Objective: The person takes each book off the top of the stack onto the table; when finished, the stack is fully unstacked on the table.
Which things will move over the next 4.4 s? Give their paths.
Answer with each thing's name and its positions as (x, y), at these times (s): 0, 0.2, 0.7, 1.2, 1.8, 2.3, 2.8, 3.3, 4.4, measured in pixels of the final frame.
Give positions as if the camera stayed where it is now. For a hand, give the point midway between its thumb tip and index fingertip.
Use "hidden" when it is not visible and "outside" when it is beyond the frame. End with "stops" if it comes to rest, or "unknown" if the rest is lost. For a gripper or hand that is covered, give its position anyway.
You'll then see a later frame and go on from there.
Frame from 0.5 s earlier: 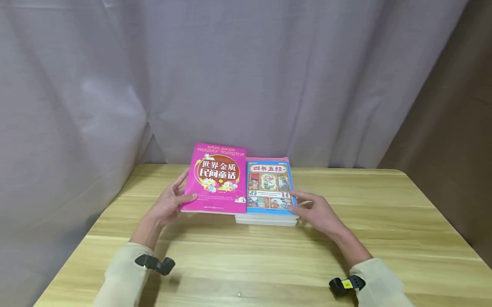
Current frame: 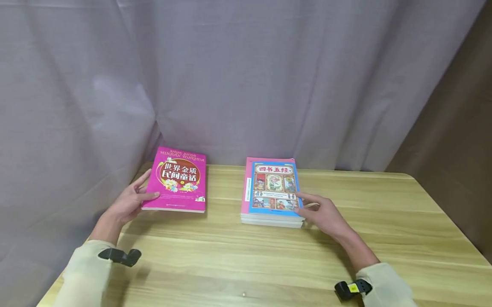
magenta folk tales book: (178, 178) (172, 184) (167, 186) (164, 188) stops
left hand: (165, 180) (161, 184) (155, 187) (150, 188) (151, 190) (191, 182) (245, 186) (266, 187) (265, 189)

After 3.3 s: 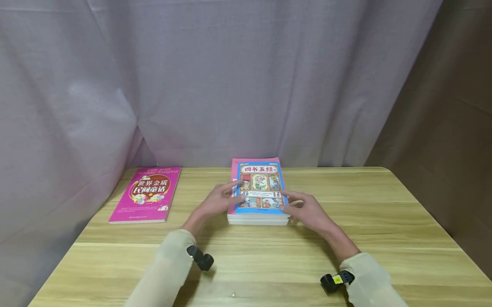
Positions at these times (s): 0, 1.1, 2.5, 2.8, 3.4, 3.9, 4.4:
thin blue-bordered book: (260, 187) (259, 188) (247, 194) (247, 195) (231, 196) (213, 183) (199, 180)
left hand: (252, 187) (251, 188) (242, 191) (240, 192) (224, 191) (206, 181) (194, 180)

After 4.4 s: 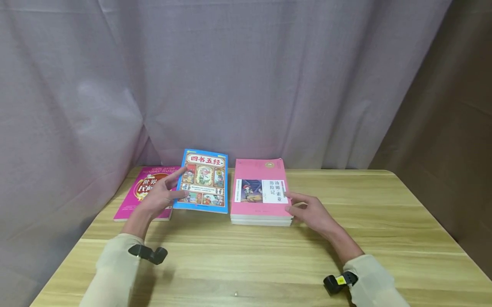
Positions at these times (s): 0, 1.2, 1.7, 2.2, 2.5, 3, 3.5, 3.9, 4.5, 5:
thin blue-bordered book: (203, 180) (209, 192) stops
light pink book with white label: (260, 187) (260, 187) (260, 187) (260, 187) (260, 187) (262, 187) (266, 189) (269, 191) (274, 192) (288, 189)
left hand: (198, 179) (205, 190) (202, 191) (212, 188) (232, 192) (243, 196) (247, 197) stops
right hand: (293, 200) (290, 197) (290, 197) (290, 197) (290, 197) (292, 197) (296, 198) (298, 197) (303, 194) (318, 189)

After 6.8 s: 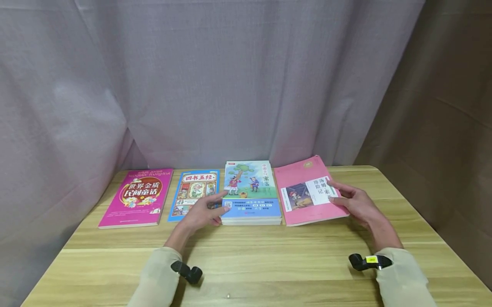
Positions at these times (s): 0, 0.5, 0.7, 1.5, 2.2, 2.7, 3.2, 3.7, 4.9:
green and blue fables book: (251, 190) (251, 190) (251, 190) (251, 190) (251, 190) (251, 190) (253, 190) (260, 194) (269, 191)
right hand: (335, 188) (335, 196) (335, 196) (330, 179) (282, 195) (275, 198) (279, 199) (285, 202) (295, 191)

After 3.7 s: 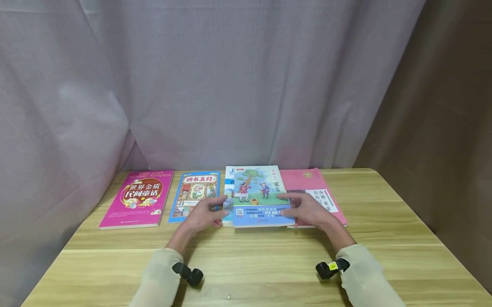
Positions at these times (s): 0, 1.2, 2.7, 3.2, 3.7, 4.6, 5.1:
green and blue fables book: (261, 195) (269, 192) (361, 174) hidden hidden (361, 196) (362, 196)
right hand: (286, 204) (295, 193) (388, 174) unknown

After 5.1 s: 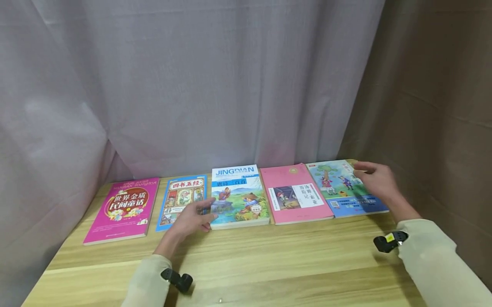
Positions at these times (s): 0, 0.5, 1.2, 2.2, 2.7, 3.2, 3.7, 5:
JINGDIAN illustrated poetry book: (238, 195) (238, 195) (238, 195) (230, 198) (225, 201) (223, 202) (220, 206) (127, 237)
left hand: (225, 206) (231, 201) (232, 199) (224, 201) (218, 204) (212, 202) (208, 203) (104, 239)
right hand: (361, 167) (326, 167) (285, 185) (269, 200) stops

